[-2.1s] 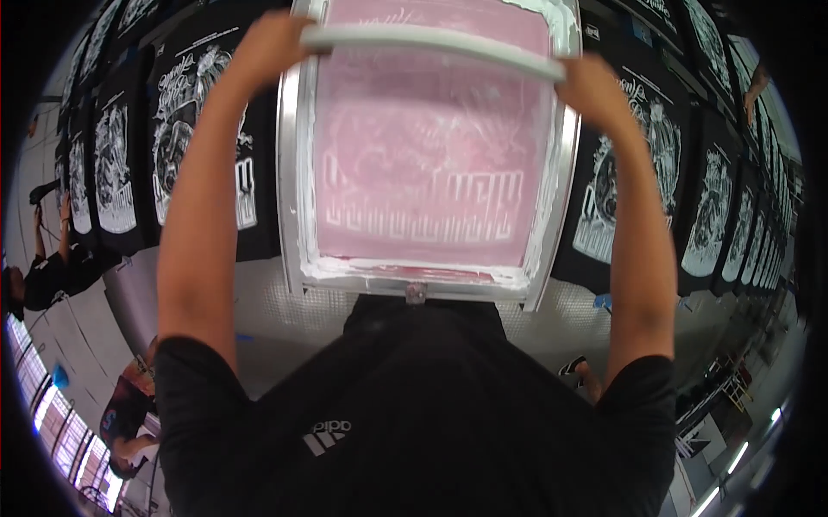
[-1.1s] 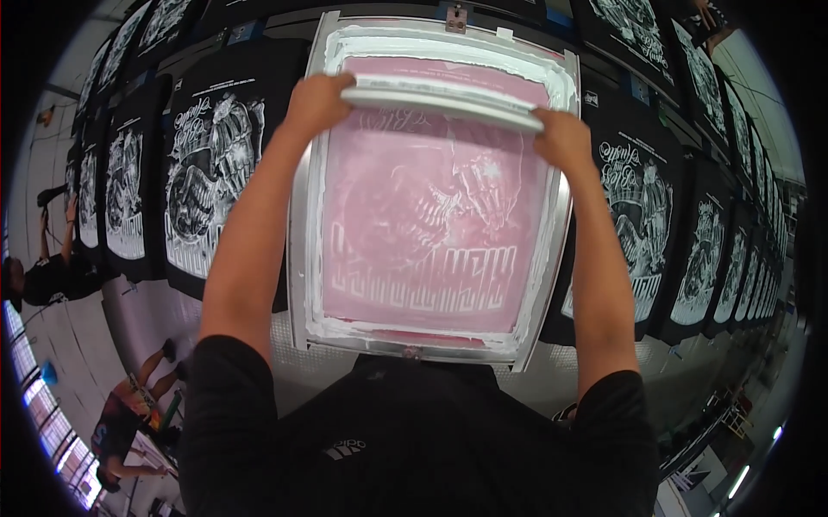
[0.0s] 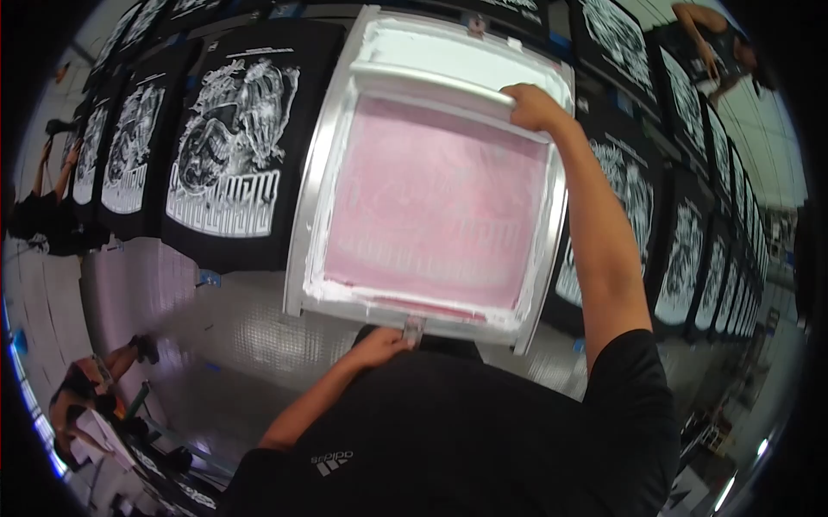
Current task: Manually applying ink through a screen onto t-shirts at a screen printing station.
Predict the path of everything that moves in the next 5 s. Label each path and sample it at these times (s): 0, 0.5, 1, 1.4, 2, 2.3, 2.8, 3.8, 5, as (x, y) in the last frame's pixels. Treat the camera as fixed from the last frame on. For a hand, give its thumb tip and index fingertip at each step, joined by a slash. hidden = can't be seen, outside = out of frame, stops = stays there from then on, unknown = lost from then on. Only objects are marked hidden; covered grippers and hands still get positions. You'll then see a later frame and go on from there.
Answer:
aluminum screen printing frame with pink mesh: (440, 174) (440, 174) (420, 169) (529, 198) (600, 230) (595, 220) (596, 229) (586, 217) (586, 217)
metal-handled squeegee: (435, 85) (419, 321) (414, 266) (528, 294) (600, 300) (598, 282) (589, 304) (620, 210) (622, 145)
left hand: (412, 341)/(408, 349) (409, 338)/(404, 337) (271, 242)/(271, 240) (378, 274)/(373, 262) (520, 290)/(506, 278) (520, 270)/(502, 259) (540, 291)/(528, 272) (572, 205)/(581, 189) (582, 129)/(580, 109)
right hand: (519, 115)/(500, 95) (466, 340)/(456, 322) (513, 290)/(515, 272) (603, 318)/(606, 302) (651, 317)/(652, 304) (648, 304)/(649, 293) (640, 322)/(643, 310) (652, 235)/(651, 224) (660, 177)/(656, 164)

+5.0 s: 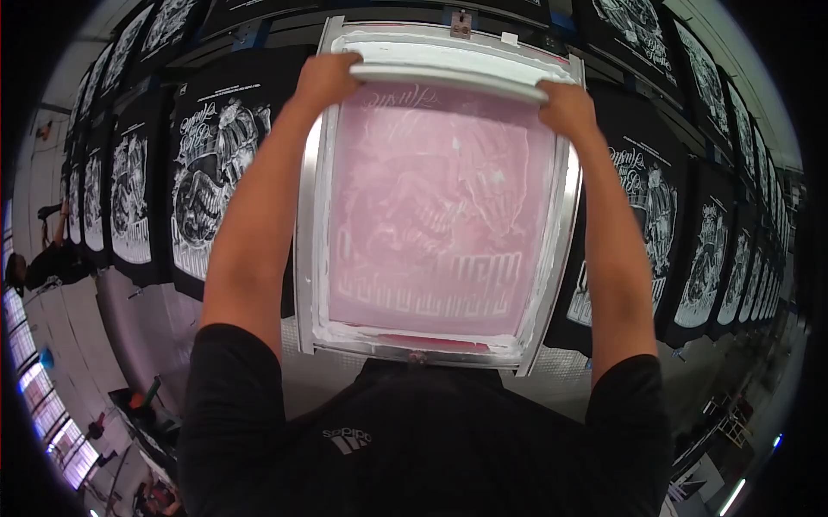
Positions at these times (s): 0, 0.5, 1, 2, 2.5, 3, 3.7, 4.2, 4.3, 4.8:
aluminum screen printing frame with pink mesh: (440, 190) (440, 190) (440, 190) (440, 190) (440, 190) (440, 190) (438, 188) (440, 186) (437, 190) (426, 204)
metal-handled squeegee: (448, 79) (425, 349) (434, 267) (422, 346) (445, 161) (452, 30) (426, 80) (417, 360) (419, 356) (427, 285)
left hand: (365, 84)/(362, 60) (333, 338)/(339, 325) (339, 266)/(347, 249) (334, 349)/(340, 336) (346, 164)/(353, 141) (359, 62)/(345, 36) (426, 370)/(418, 377) (420, 360)/(417, 357) (419, 360)/(411, 361) (281, 280)/(280, 272)
right hand: (551, 108)/(543, 91) (522, 356)/(513, 337) (526, 293)/(522, 271) (516, 360)/(507, 343) (542, 196)/(536, 175) (556, 60)/(540, 43) (524, 111)/(501, 90) (468, 376)/(456, 363) (470, 370)/(461, 357) (522, 315)/(527, 298)

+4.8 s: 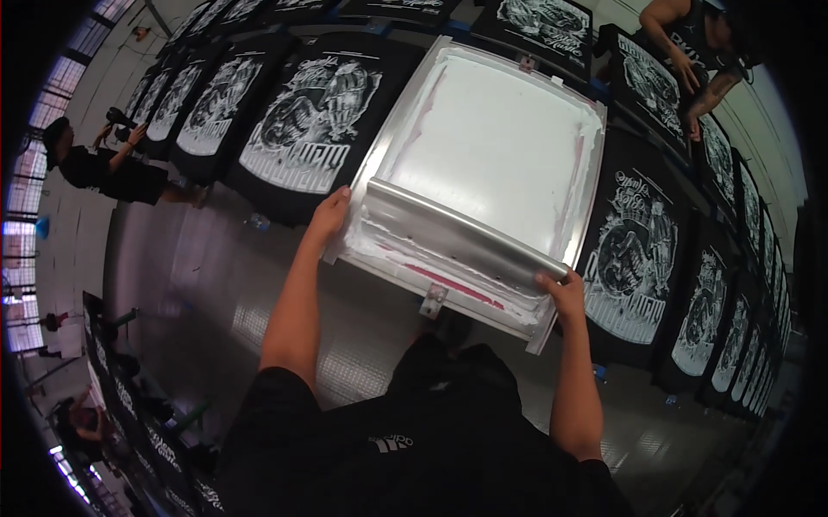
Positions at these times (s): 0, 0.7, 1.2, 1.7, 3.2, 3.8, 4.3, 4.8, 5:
aluminum screen printing frame with pink mesh: (476, 185) (615, 259) (615, 258) (619, 249) (617, 257) stops
metal-handled squeegee: (463, 235) (613, 329) (618, 320) (617, 311) (656, 197) (670, 185) (672, 285) (667, 292) (666, 249)
left hand: (343, 191)/(341, 191) (529, 285)/(521, 277) (537, 283)/(526, 276) (546, 273)/(536, 266) (612, 176)/(617, 164) (637, 160)/(638, 152) (673, 221)/(681, 226) (671, 223)/(674, 227) (632, 187)/(636, 184)
right hand: (538, 281)/(543, 271) (660, 361)/(664, 352) (666, 355)/(668, 345) (664, 345)/(666, 334) (684, 231)/(684, 221) (700, 218)/(697, 206) (655, 354)/(664, 343) (648, 357)/(651, 350) (684, 303)/(686, 291)

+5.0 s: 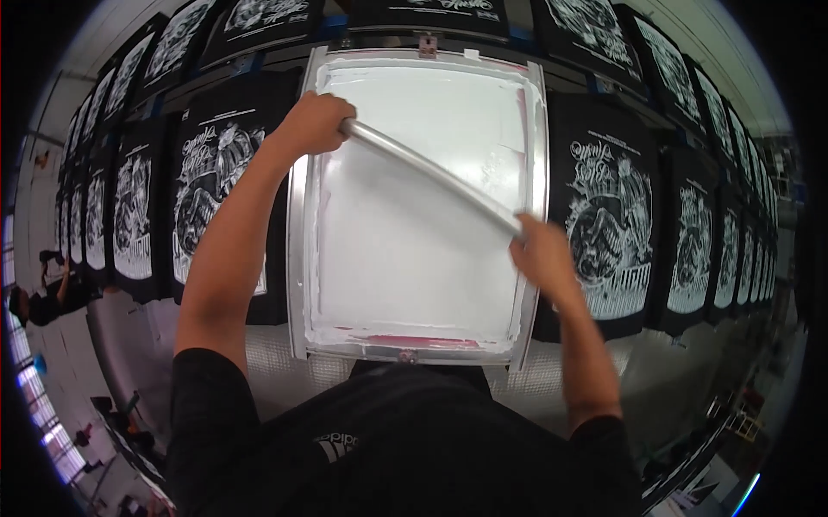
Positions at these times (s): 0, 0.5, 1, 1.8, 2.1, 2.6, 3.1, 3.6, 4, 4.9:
metal-handled squeegee: (435, 177) (419, 172) (409, 358) (418, 158) (417, 83) (411, 352) (416, 214) (417, 110) (411, 346) (422, 69)
left hand: (340, 131)/(349, 121) (331, 180)/(336, 159) (324, 359)/(324, 345) (333, 169)/(336, 150) (342, 96)/(336, 81) (326, 355)/(329, 342) (327, 225)/(332, 205) (330, 130)/(323, 113) (324, 348)/(329, 336) (343, 82)/(334, 65)
right hand: (517, 239)/(517, 217) (514, 180)/(506, 167) (508, 366)/(500, 349) (518, 177)/(506, 157) (517, 101)/(506, 87) (507, 359)/(496, 342) (514, 229)/(505, 211) (523, 139)/(511, 119) (506, 355)/(496, 338) (517, 82)/(506, 67)

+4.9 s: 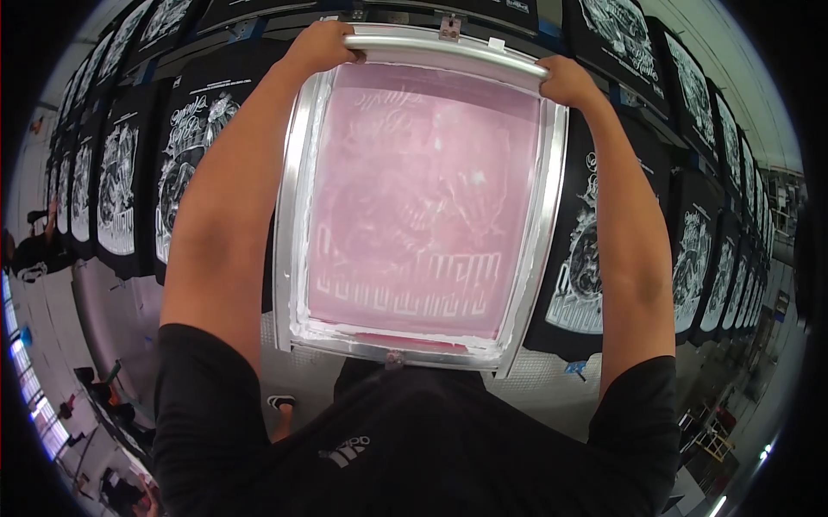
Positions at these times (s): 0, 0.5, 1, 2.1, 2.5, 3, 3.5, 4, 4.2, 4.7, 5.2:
aluminum screen printing frame with pink mesh: (422, 190) (422, 190) (418, 192) (400, 185) (542, 222) (590, 243) (581, 235) stops
metal-handled squeegee: (446, 54) (428, 41) (399, 156) (400, 304) (538, 323) (597, 321) (588, 305) (587, 311) (598, 354) (643, 197) (622, 270)
left hand: (357, 58)/(349, 38) (390, 381)/(384, 386) (398, 369)/(393, 372) (255, 276)/(262, 263) (396, 304)/(393, 286) (514, 319)/(502, 303) (507, 303)/(500, 287) (515, 308)/(499, 294) (552, 354)/(559, 333) (594, 179)/(594, 161) (559, 263)/(571, 245)
right hand: (546, 85)/(535, 66) (525, 70)/(515, 50) (494, 188)/(475, 164) (501, 323)/(502, 305) (613, 351)/(617, 336) (653, 337)/(655, 323) (645, 329)/(647, 314) (641, 335)/(644, 323) (638, 353)/(639, 344) (680, 226)/(677, 212) (663, 280)/(664, 269)

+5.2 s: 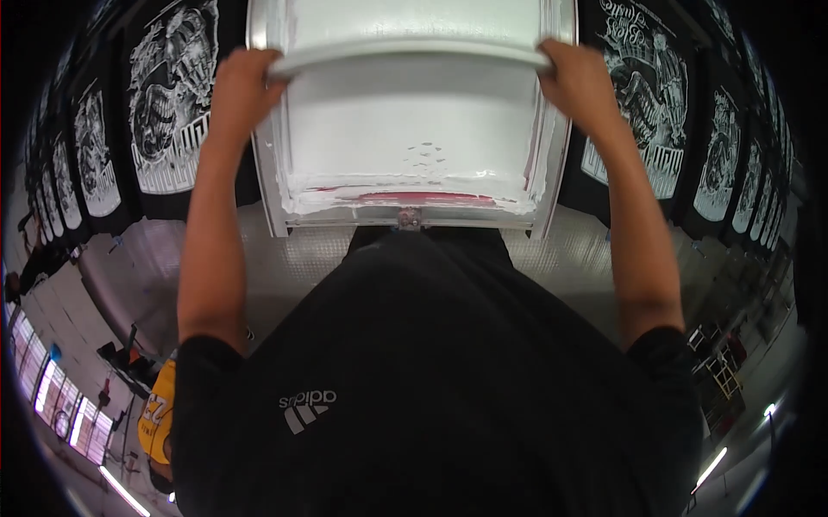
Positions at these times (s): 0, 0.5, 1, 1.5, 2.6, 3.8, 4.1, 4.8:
metal-handled squeegee: (411, 56) (411, 209) (416, 12) outside outside outside outside outside
left hand: (283, 80)/(284, 53) (308, 226)/(309, 206) (300, 41)/(305, 15) (292, 20)/(283, 5) outside (306, 8)/outside outside (416, 250)/(410, 256)
right hand: (551, 75)/(545, 56) (533, 226)/(521, 202) (542, 42)/(530, 24) (561, 24)/(547, 8) outside (546, 19)/outside outside outside

